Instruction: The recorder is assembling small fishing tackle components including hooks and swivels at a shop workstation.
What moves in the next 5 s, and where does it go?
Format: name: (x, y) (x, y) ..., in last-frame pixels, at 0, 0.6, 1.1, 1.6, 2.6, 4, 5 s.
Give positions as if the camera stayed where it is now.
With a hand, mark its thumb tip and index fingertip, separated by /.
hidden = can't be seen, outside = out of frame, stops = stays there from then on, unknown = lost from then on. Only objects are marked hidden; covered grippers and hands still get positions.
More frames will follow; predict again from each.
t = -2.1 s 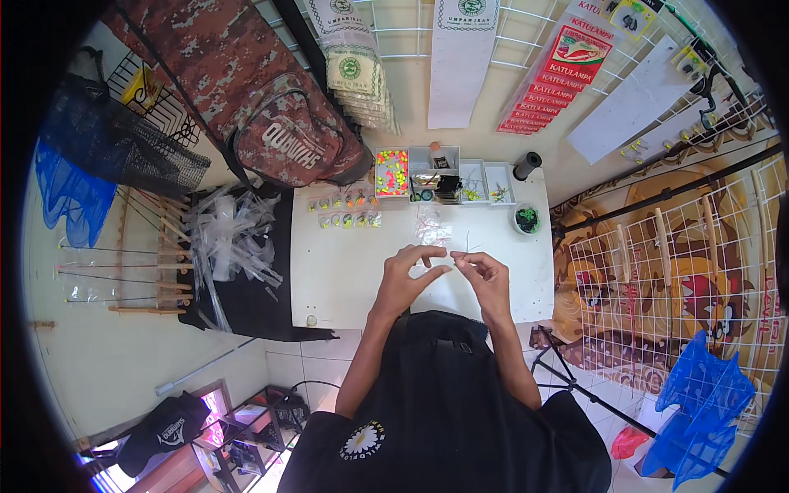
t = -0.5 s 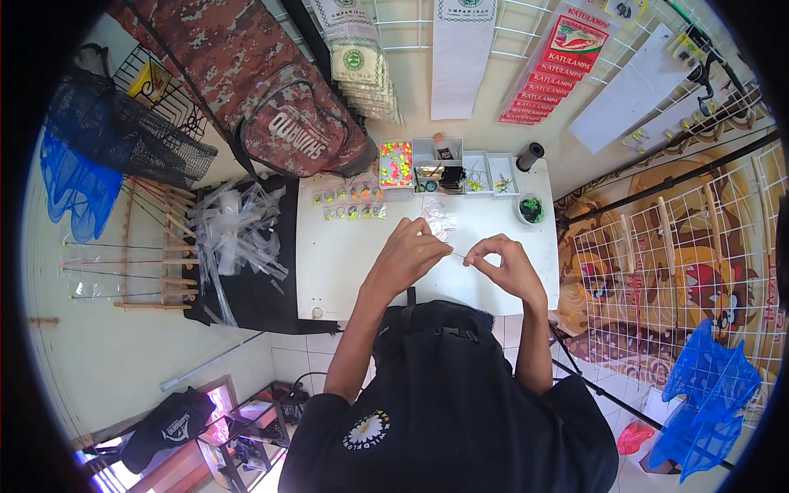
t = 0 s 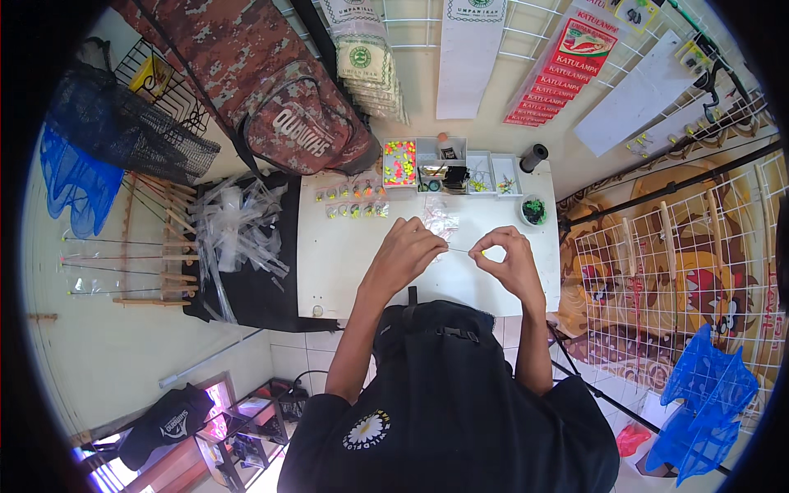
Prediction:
fishing hook rig with yellow beads: (464, 251) (474, 252) (468, 243) (453, 239) (452, 228) (434, 209) (436, 204)
left hand: (444, 257)/(442, 250) (458, 264)/(462, 235) (455, 247)/(452, 231) (443, 229)/(430, 213) (444, 220)/(432, 199) (428, 195)/(416, 178) (427, 200)/(408, 197)
right hand: (477, 258)/(477, 251) (472, 256)/(473, 249) (479, 250)/(480, 245) (459, 244)/(460, 242) (466, 221)/(463, 212) (443, 211)/(440, 201) (444, 213)/(449, 205)

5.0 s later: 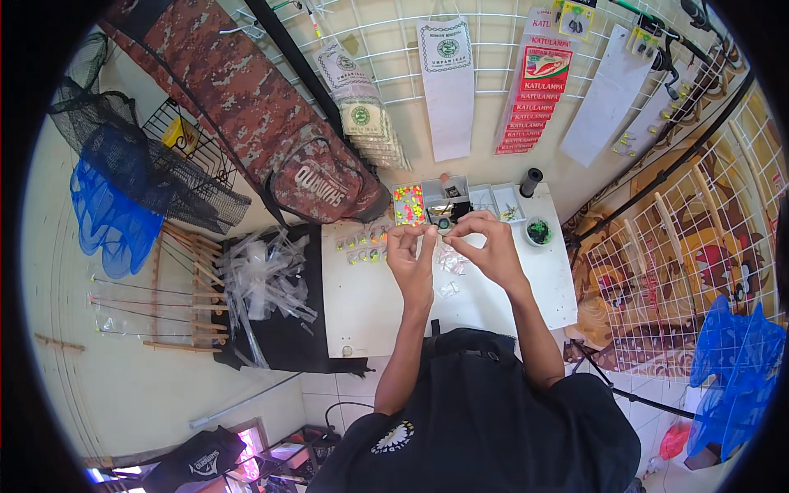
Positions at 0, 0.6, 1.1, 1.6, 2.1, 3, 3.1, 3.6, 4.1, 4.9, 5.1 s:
fishing hook rig with yellow beads: (441, 235) (446, 236) (449, 233) (446, 234) (444, 238) (446, 234) (446, 235) (453, 238) (453, 239) (450, 250) (451, 251)
left hand: (433, 233)/(416, 232) (441, 229)/(424, 219) (446, 231)/(428, 220) (443, 231)/(427, 223) (436, 232)/(428, 220) (445, 235)/(435, 222) (444, 234)/(434, 220) (449, 236)/(436, 219) (448, 234)/(443, 217) (452, 245)/(449, 242) (452, 243)/(452, 242)
right hand: (450, 242)/(453, 234) (452, 233)/(452, 223) (451, 240)/(460, 231) (450, 241)/(450, 237) (454, 239)/(453, 242) (453, 237)/(451, 238) (454, 238)/(451, 238) (459, 241)/(454, 239) (460, 244)/(459, 245) (456, 252)/(454, 249) (457, 255)/(457, 252)

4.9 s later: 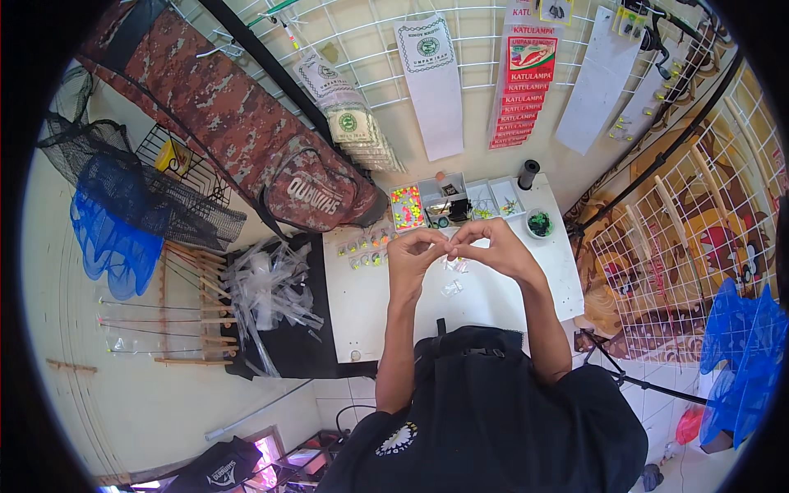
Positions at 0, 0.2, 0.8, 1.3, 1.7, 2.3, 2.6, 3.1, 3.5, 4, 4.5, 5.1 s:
left hand: (449, 245)/(446, 242) (448, 243)/(449, 242) (440, 239)/(436, 237) (442, 235)/(438, 232) (443, 233)/(440, 226) (447, 243)/(445, 236) (442, 245)/(439, 242) (451, 255)/(447, 237) (444, 252)/(443, 246) (441, 253)/(435, 234) (445, 253)/(440, 248) (439, 241)/(440, 239)
right hand: (453, 252)/(452, 250) (455, 255)/(455, 252) (455, 241)/(452, 231) (443, 243)/(447, 234) (445, 241)/(444, 237) (451, 248)/(455, 240) stops

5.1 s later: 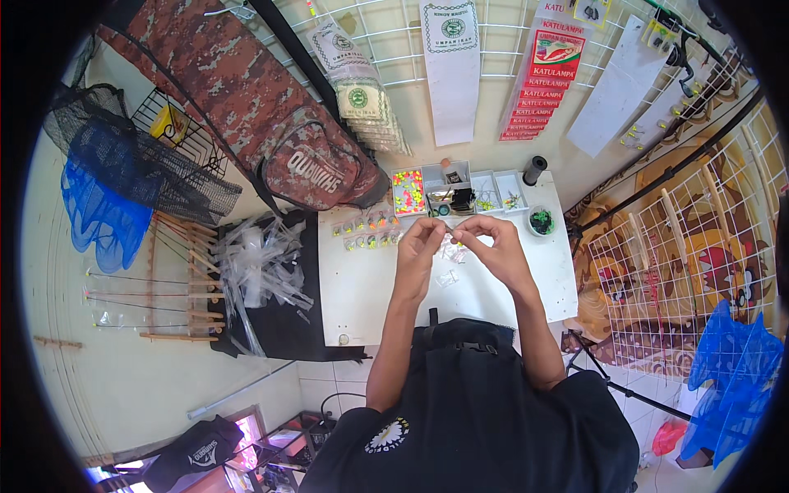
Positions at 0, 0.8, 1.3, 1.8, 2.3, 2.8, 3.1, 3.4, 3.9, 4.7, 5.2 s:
left hand: (442, 231)/(443, 228) (441, 234)/(434, 218) (442, 235)/(435, 224) (441, 237)/(435, 237) (439, 243)/(435, 238) (442, 248)/(439, 231) (443, 244)/(444, 227) (443, 243)/(444, 219) (440, 249)/(450, 217) (437, 238)/(430, 211) (445, 247)/(442, 240)
right hand: (457, 237)/(455, 233) (451, 244)/(451, 239) (451, 245)/(450, 241) (449, 247)/(448, 242) (452, 246)/(451, 241) (453, 244)/(453, 239) (456, 242)/(455, 236) (456, 243)/(453, 232) (455, 251)/(455, 240) (453, 240)/(471, 230) (448, 247)/(471, 234)

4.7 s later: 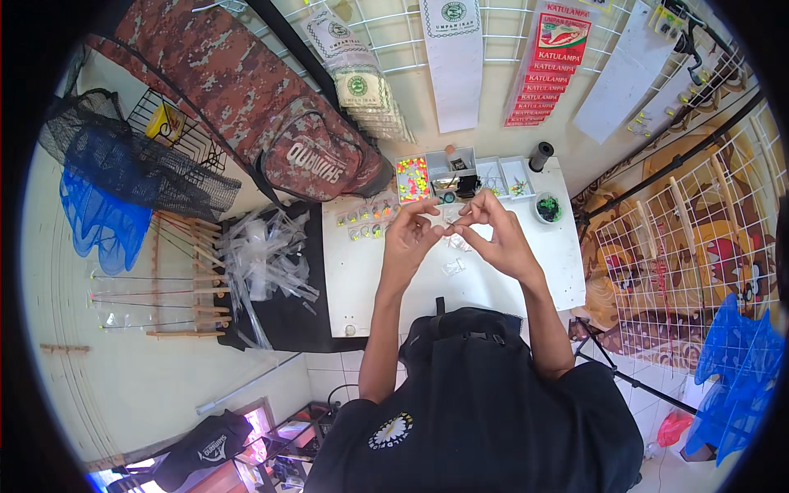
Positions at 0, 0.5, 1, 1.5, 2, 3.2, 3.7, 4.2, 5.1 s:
fishing hook rig with yellow beads: (448, 228) (449, 232) (464, 239) (514, 258) (501, 252) (482, 250) (482, 256) stops
small clear plastic bag: (452, 266) (452, 266) (452, 266) (457, 267) (461, 252) (482, 252) stops
left hand: (443, 228)/(435, 200) (451, 236)/(448, 229) (462, 241)/(460, 230) (463, 279)/(456, 257) (468, 263)/(461, 248) (485, 263)/(477, 241) (488, 264)/(485, 245) stops
right hand: (460, 230)/(478, 219) (454, 236)/(478, 223) (469, 241)/(477, 223) (521, 261)/(519, 255) (509, 254)/(509, 248) (492, 252)/(492, 245) (497, 254)/(497, 249) (504, 254)/(498, 245) (489, 266)/(489, 254)

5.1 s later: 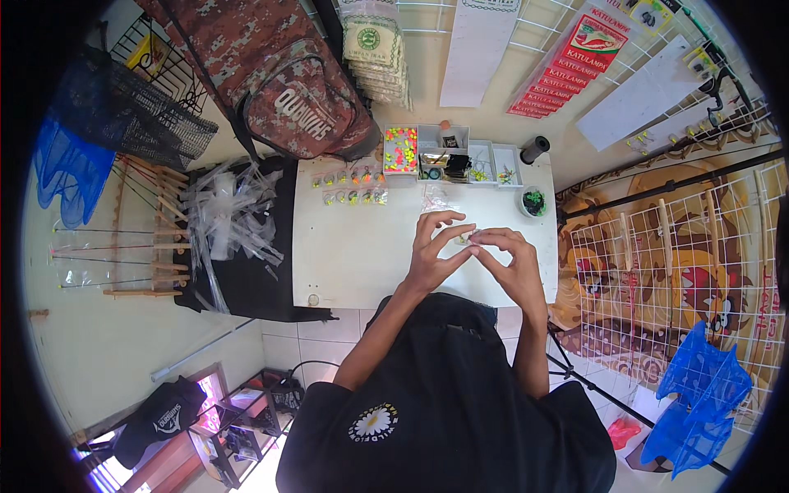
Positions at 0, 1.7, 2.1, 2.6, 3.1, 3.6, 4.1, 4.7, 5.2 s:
fishing hook rig with yellow beads: (462, 240) (462, 242) (463, 264) (460, 283) (461, 311) (444, 309) (358, 262) (325, 219) (324, 207)
small clear plastic bag: (466, 239) (466, 241) (466, 260) (461, 278) (462, 307) (444, 303) (357, 257) (325, 217) (324, 205)
left hand: (471, 250)/(473, 227) (476, 253)/(471, 226) (468, 253)/(465, 244) (459, 270)/(460, 269) (456, 301)/(454, 299) (438, 304)/(436, 299) (353, 264)/(351, 259) (321, 218)/(320, 217) (320, 212)/(317, 207)
right hand: (475, 253)/(475, 240) (480, 245)/(482, 239) (480, 257)/(489, 241) (472, 272)/(484, 257) (467, 298)/(476, 282) (453, 300)/(460, 286) (367, 263)/(367, 257) (361, 246)/(364, 240) (378, 249)/(378, 250)

